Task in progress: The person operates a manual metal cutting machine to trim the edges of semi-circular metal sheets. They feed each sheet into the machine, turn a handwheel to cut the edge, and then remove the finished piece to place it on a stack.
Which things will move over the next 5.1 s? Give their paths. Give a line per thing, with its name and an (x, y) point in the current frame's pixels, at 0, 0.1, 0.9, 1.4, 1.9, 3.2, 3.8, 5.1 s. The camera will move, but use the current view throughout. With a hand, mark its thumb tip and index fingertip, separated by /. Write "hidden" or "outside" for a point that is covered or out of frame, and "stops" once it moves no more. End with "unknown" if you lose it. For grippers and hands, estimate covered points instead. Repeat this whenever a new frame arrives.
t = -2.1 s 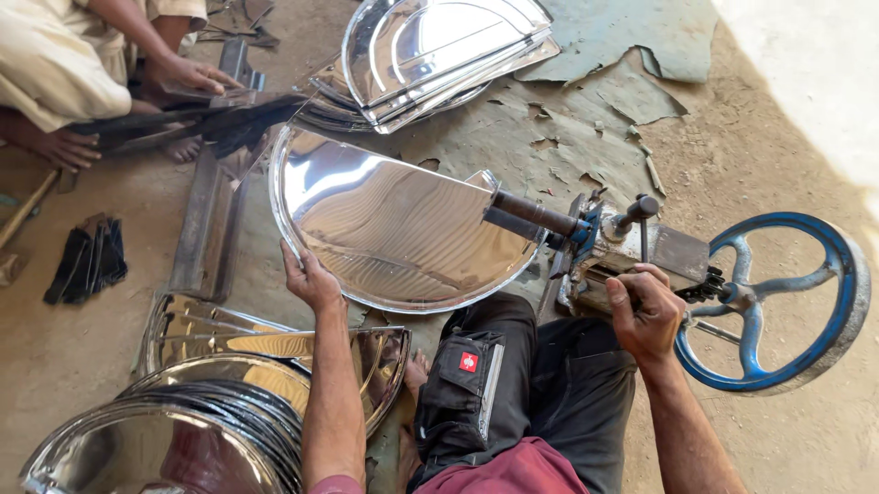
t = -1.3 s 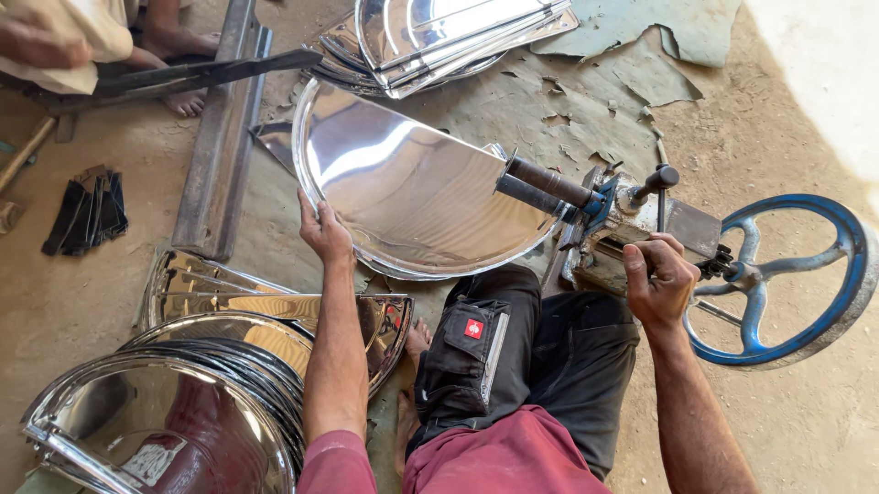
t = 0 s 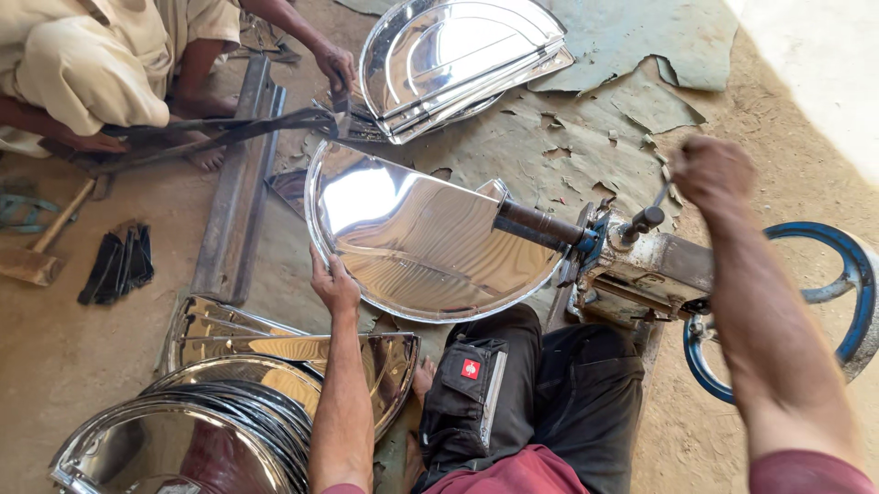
semi-circular shiny metal sheet: (419, 240) (419, 241) (420, 242) (417, 237) (418, 240) (418, 254) (425, 257) (425, 259)
metal screw lever with knob: (662, 195) (685, 212) (652, 192) (672, 254) (665, 249) (643, 218) (668, 204) (651, 264)
left hand: (332, 256)/(313, 239) (333, 257)/(313, 240) (332, 258)/(310, 240) (335, 256)/(312, 238) (336, 260)/(315, 241) (345, 283)/(313, 271) (348, 288)/(316, 278) (348, 287)/(315, 279)
right hand: (670, 155)/(681, 168) (713, 191)/(731, 214) (647, 152)/(655, 158) (695, 276)/(697, 304) (677, 243)/(652, 253) (612, 153)/(604, 164) (677, 175)/(676, 188) (840, 350)/(850, 346)

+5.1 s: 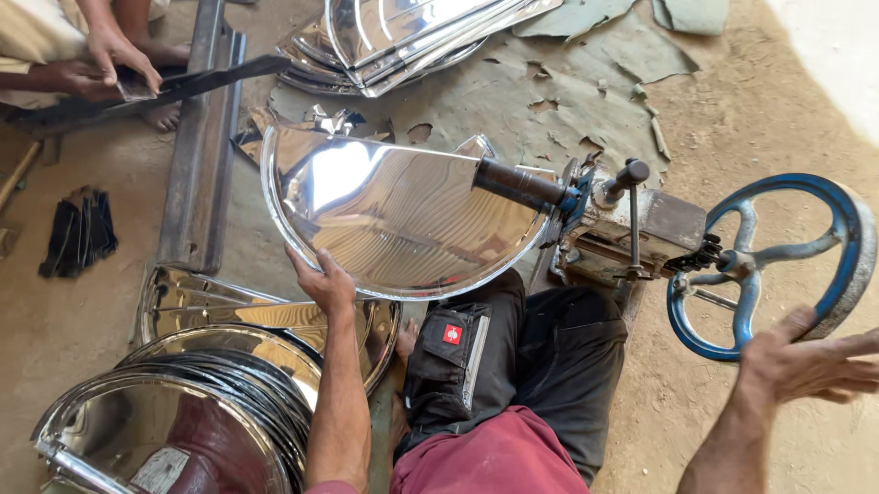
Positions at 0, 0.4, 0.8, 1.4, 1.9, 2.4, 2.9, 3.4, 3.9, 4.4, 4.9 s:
semi-circular shiny metal sheet: (402, 220) (400, 220) (396, 215) (399, 209) (409, 207) (407, 205) (428, 208) (424, 203) (427, 192) (435, 198) (444, 201)
blue spoked handwheel: (762, 263) (759, 265) (758, 263) (758, 264) (757, 261) (749, 255) (750, 254) (743, 253) (751, 255) (754, 261) (746, 261)
left hand: (321, 250)/(286, 244) (324, 257)/(288, 252) (321, 249)/(319, 258) (288, 218)/(313, 230) (306, 232)/(332, 243) (298, 225)/(320, 227) (317, 243)/(338, 251) (305, 230)/(327, 236) (305, 232)/(327, 238) (315, 210)/(274, 216) (330, 182)/(308, 177)
right hand: (820, 302)/(830, 297) (809, 287)/(833, 291) (773, 325)/(791, 330) (836, 223)/(837, 234) (805, 280)/(811, 287) (826, 205)/(830, 219) (791, 281)/(792, 290) (813, 212)/(857, 213) (810, 251)/(824, 259) (813, 255)/(876, 259) (818, 214)/(853, 221)

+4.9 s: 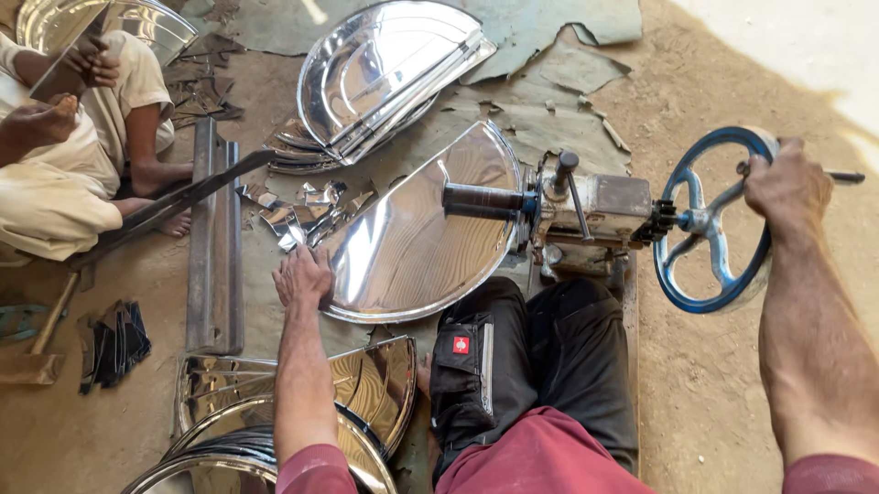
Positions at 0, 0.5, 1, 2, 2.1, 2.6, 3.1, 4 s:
semi-circular shiny metal sheet: (429, 236) (435, 231) (440, 222) (443, 212) (443, 210) (442, 194) stops
left hand: (323, 243)/(305, 244) (340, 258)/(327, 269) (347, 266)/(334, 278) (359, 269)/(354, 283) (367, 270)/(363, 285) (393, 269)/(384, 286) (414, 265)/(404, 282) (429, 266)/(430, 277)
right hand: (752, 161)/(786, 158) (761, 228)/(789, 220) (761, 163)/(777, 176) (761, 178)/(773, 183) (759, 211)/(774, 210) (766, 174)/(805, 167) (759, 223)/(775, 217) (756, 162)/(776, 160)

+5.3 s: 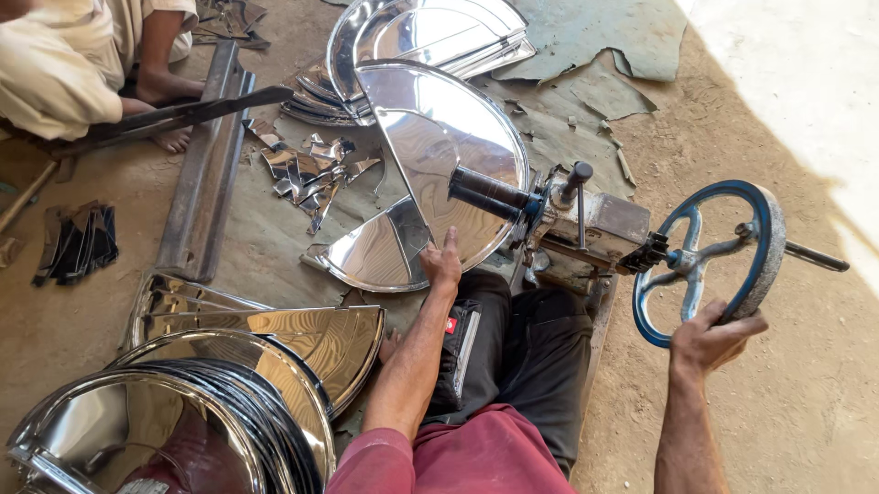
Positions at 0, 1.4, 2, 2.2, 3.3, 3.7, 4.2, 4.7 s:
semi-circular shiny metal sheet: (446, 162) (432, 142) (432, 144) (435, 144) (441, 140) (444, 137) (448, 144) (443, 135)
blue spoked handwheel: (705, 263) (703, 264) (700, 266) (701, 267) (704, 267) (706, 267) (710, 271) (687, 259)
left hand: (455, 225)/(438, 241) (478, 195)/(455, 207) (408, 173)/(405, 168) (414, 169)/(409, 158) (411, 135)/(401, 142) (417, 127)/(404, 137) (423, 129)/(413, 133) (451, 162)/(445, 152)
right hand: (720, 296)/(745, 304) (743, 256)/(788, 256) (744, 213)/(760, 225) (746, 217)/(771, 223) (755, 235)/(790, 243) (741, 284)/(773, 299) (738, 294)/(760, 302) (557, 232)/(555, 214)

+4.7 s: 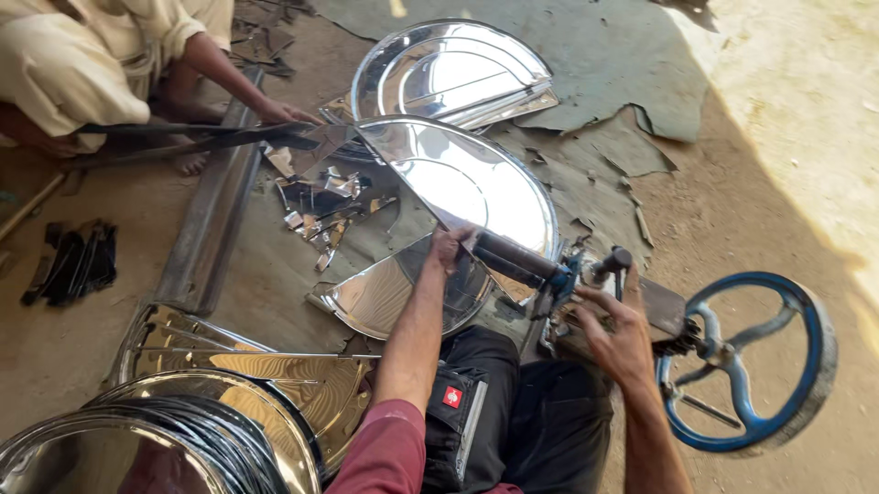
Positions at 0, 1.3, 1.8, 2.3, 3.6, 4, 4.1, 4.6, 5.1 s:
semi-circular shiny metal sheet: (467, 189) (420, 192) (307, 223) (399, 240) (220, 387) outside outside (106, 472) hidden
semi-circular shiny metal sheet: (398, 291) (398, 291) (398, 291) (398, 291) (398, 291) (398, 291) (398, 291) (398, 291) (416, 275)
metal screw lever with knob: (618, 281) (611, 247) (609, 228) (613, 221) (610, 209) (613, 208) (614, 209) (620, 215) (623, 222)
left hand: (473, 217)/(468, 205) (444, 246)/(436, 227) (356, 299)/(349, 279) (371, 357)/(365, 332) (175, 469)/(190, 441) outside outside (258, 429)/(207, 445) (413, 311)/(414, 320)
right hand: (585, 312)/(583, 290) (586, 233)/(644, 191) (537, 245)/(592, 193) (440, 294)/(440, 297) (573, 256)/(585, 252) (574, 256)/(587, 254) (578, 258)/(590, 255) (581, 254)/(595, 259) (587, 257)/(601, 268)

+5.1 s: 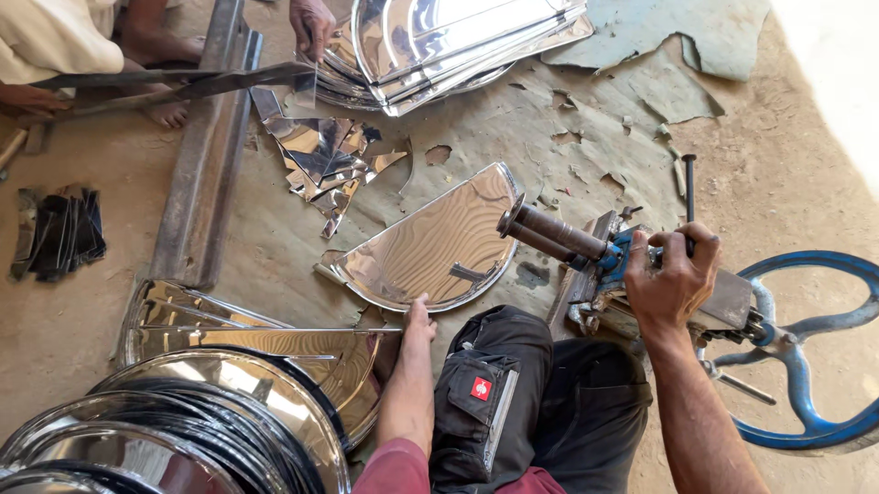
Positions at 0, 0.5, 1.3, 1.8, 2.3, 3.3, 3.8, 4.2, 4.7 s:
semi-circular shiny metal sheet: (433, 247) (436, 290) outside (481, 465) outside (516, 408) (490, 375) (443, 340) (454, 363)
metal screw lever with knob: (689, 196) (688, 188) (683, 196) (683, 196) (683, 196) (695, 241) stops
left hand: (428, 283)/(429, 290) (410, 262)/(410, 245) (337, 355)/(334, 361) (325, 346)/(324, 349) (341, 370)/(327, 331) (353, 270)/(309, 260) (332, 257)/(295, 233) (326, 238)/(286, 218) (340, 256)/(299, 240)
right hand: (638, 236)/(654, 249) (630, 235)/(649, 244) (484, 289)/(495, 261) (487, 260)/(485, 240) (604, 229)/(641, 219) (633, 273)/(643, 251) (635, 280)/(648, 251) (640, 290)/(652, 256) (640, 298)/(654, 255)

